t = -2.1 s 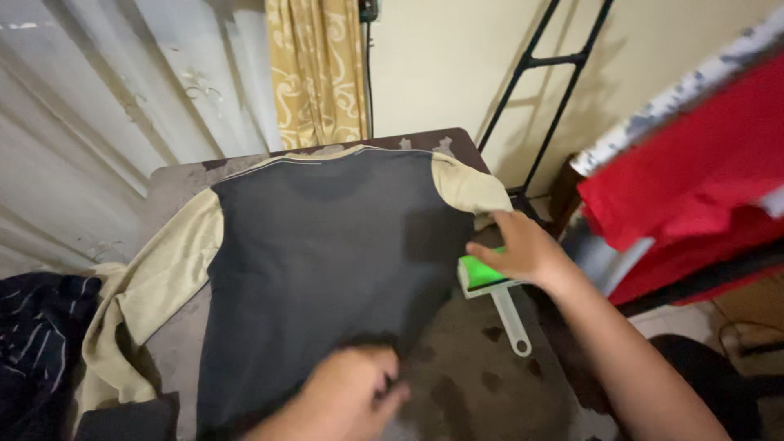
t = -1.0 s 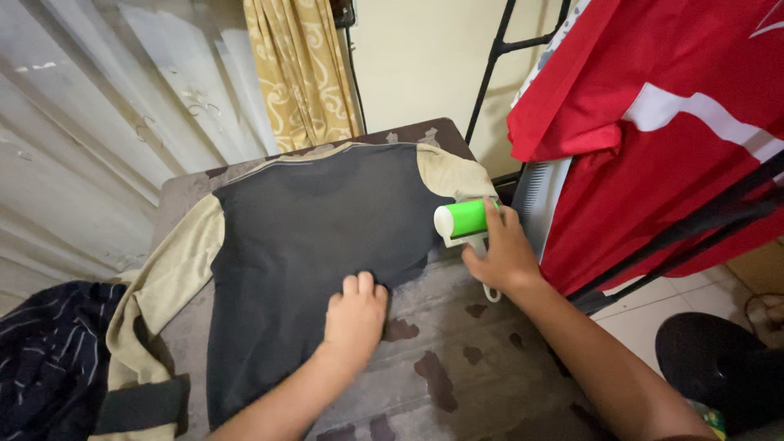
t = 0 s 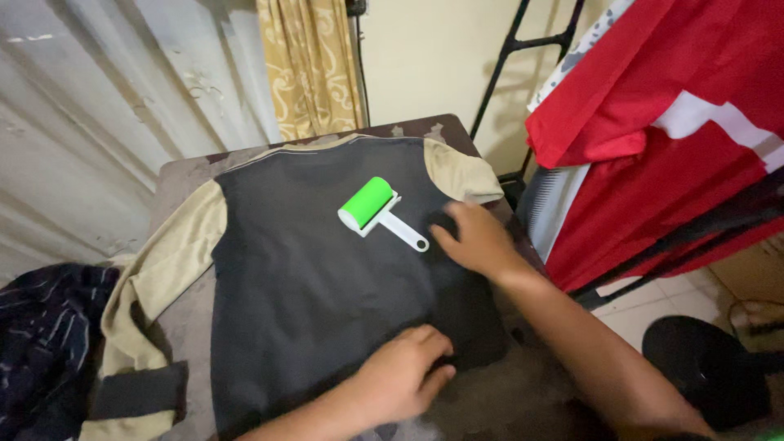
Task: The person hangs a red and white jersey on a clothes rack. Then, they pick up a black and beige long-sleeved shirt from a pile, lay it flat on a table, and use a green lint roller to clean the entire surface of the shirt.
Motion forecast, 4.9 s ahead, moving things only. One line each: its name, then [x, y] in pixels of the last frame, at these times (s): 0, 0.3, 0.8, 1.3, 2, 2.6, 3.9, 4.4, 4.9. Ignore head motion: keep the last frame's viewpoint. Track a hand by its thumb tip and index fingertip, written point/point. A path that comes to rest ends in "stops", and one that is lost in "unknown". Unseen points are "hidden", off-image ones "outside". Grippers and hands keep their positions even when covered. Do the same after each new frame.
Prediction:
black and beige long-sleeved shirt: [337, 276] [329, 265] [334, 266] [339, 268] [340, 276] [340, 286] [346, 298] stops
left hand: [447, 373]/[446, 356] [428, 261]/[425, 241] [401, 242]/[404, 211] [401, 242]/[404, 211] [414, 281]/[403, 248] outside/[247, 430] outside [243, 372]/[228, 338] [256, 239]/[220, 218]
right hand: [434, 229]/[448, 211] [469, 299]/[482, 285] [482, 310]/[468, 287] [523, 376]/[510, 281] [506, 359]/[499, 340] [508, 389]/[501, 335] [559, 416]/[535, 376] [481, 282]/[477, 251] [442, 203]/[458, 174]

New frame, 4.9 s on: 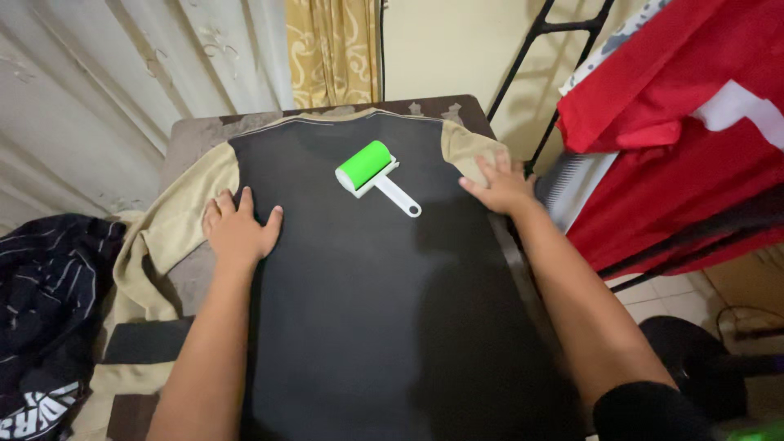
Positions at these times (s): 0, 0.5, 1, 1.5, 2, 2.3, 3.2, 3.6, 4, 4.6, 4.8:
left hand: [277, 211]/[243, 188] [277, 208]/[231, 183] [275, 210]/[229, 186] [332, 224]/[316, 188] [352, 240]/[341, 202] [352, 239]/[341, 202] [353, 237]/[341, 201] [351, 239]/[340, 201] [350, 239]/[340, 203] [346, 237]/[336, 203] [343, 235]/[335, 201]
right hand: [466, 187]/[484, 159] [510, 173]/[522, 155] [548, 154]/[554, 145] [514, 167]/[524, 164] [553, 154]/[539, 165] [554, 152]/[535, 157] [548, 162]/[569, 161] [524, 172]/[541, 188] [563, 159]/[578, 152] [532, 179]/[540, 170] [565, 163]/[568, 158]

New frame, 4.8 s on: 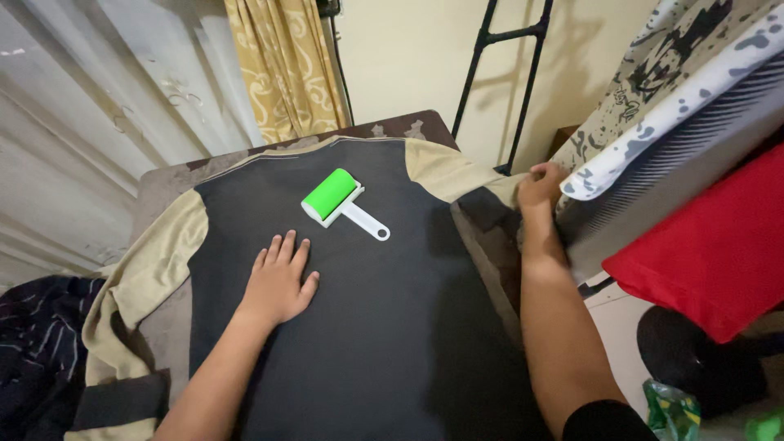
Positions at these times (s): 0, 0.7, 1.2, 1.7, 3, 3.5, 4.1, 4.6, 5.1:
green lint roller with white handle: [338, 203] [338, 203] [338, 203] [338, 203] [360, 190] [386, 146] [389, 156] [385, 151] [385, 147]
black and beige long-sleeved shirt: [342, 303] [338, 295] [330, 290] [325, 281] stops
left hand: [313, 275]/[303, 240] [412, 236]/[400, 207] [412, 237]/[400, 207] [413, 240]/[399, 208] [346, 208]/[331, 179] [387, 234]/[377, 206] stops
right hand: [534, 176]/[536, 171] [483, 190]/[501, 189] [485, 171]/[492, 151] [381, 159]/[393, 137] [374, 202]/[356, 199] [392, 168]/[380, 156] [399, 164]/[393, 158] [397, 170]/[391, 160] [396, 172]/[391, 161]

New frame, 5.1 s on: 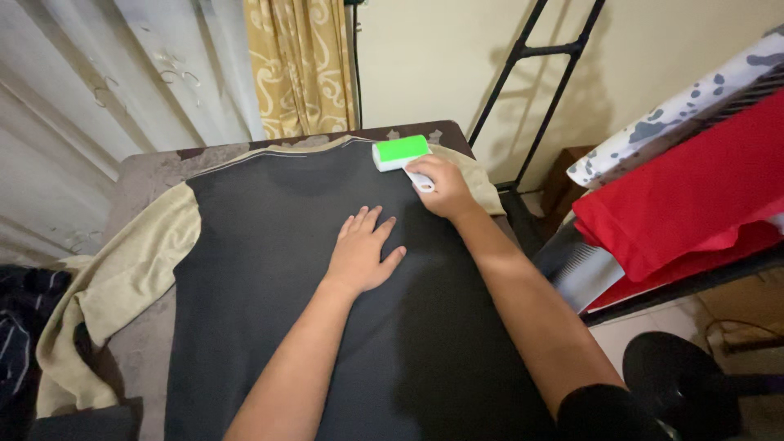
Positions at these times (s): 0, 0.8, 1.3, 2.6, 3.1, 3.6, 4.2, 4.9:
green lint roller with white handle: [403, 156] [404, 169] [422, 215] [441, 264] [436, 249] [443, 251] [459, 311] [461, 294]
left hand: [401, 251]/[392, 219] [397, 247]/[388, 215] [379, 235]/[372, 209] [380, 228]/[371, 206] [386, 318]/[377, 272] [389, 321]/[379, 276] stops
right hand: [415, 183]/[411, 172] [428, 189]/[413, 179] [449, 214]/[436, 213] [465, 283]/[446, 269] [453, 291]/[434, 269] [467, 295]/[444, 271] [491, 334]/[471, 317] [487, 330]/[465, 312]

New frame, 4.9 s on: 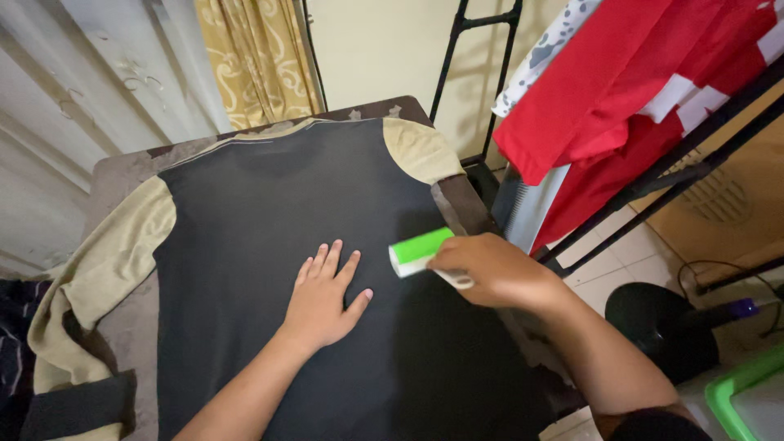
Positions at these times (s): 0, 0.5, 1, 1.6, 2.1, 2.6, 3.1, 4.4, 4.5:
green lint roller with white handle: [425, 254] [430, 264] [459, 310] [485, 353] [478, 332] [492, 346] [499, 363] [498, 372] [517, 410]
left hand: [367, 293]/[354, 252] [367, 292]/[355, 251] [379, 314]/[363, 275] outside/[423, 365] outside/[442, 419] [472, 413]/[469, 400] [477, 431]/[473, 415] [429, 354]/[432, 310] [429, 350]/[431, 307]
right hand: [452, 283]/[430, 270] [464, 293]/[438, 283] [494, 352]/[466, 330] [538, 413]/[495, 373] [517, 389]/[490, 358] [537, 398]/[505, 366] [549, 427]/[516, 381] outside/[512, 405] outside/[532, 436]

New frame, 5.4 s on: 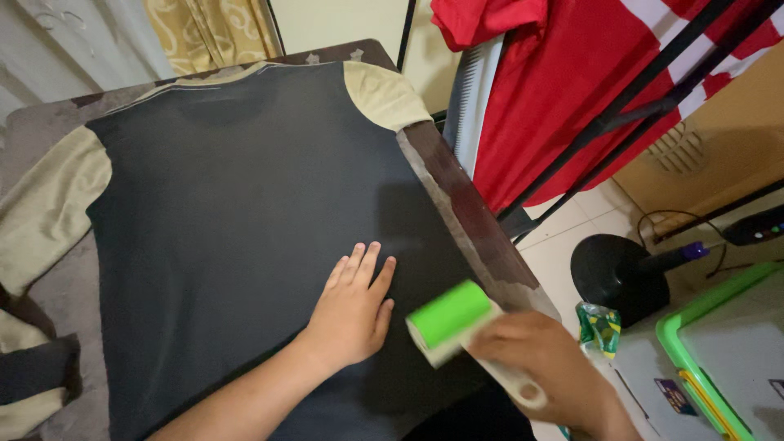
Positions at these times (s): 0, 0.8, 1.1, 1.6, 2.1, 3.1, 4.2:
green lint roller with white handle: [457, 326] [416, 260] [411, 253] [389, 223] [374, 207] [309, 95] [305, 75]
left hand: [388, 304]/[390, 258] [381, 301]/[358, 249] [384, 299]/[356, 248] [384, 297]/[355, 245] [379, 300]/[352, 248] [299, 178]/[277, 148] [300, 182]/[278, 152]
right hand: [510, 393]/[475, 351] [449, 297]/[429, 281] [442, 278]/[425, 265] [429, 261]/[397, 240] [396, 253]/[380, 224] [314, 114]/[312, 102] [326, 102]/[311, 83]

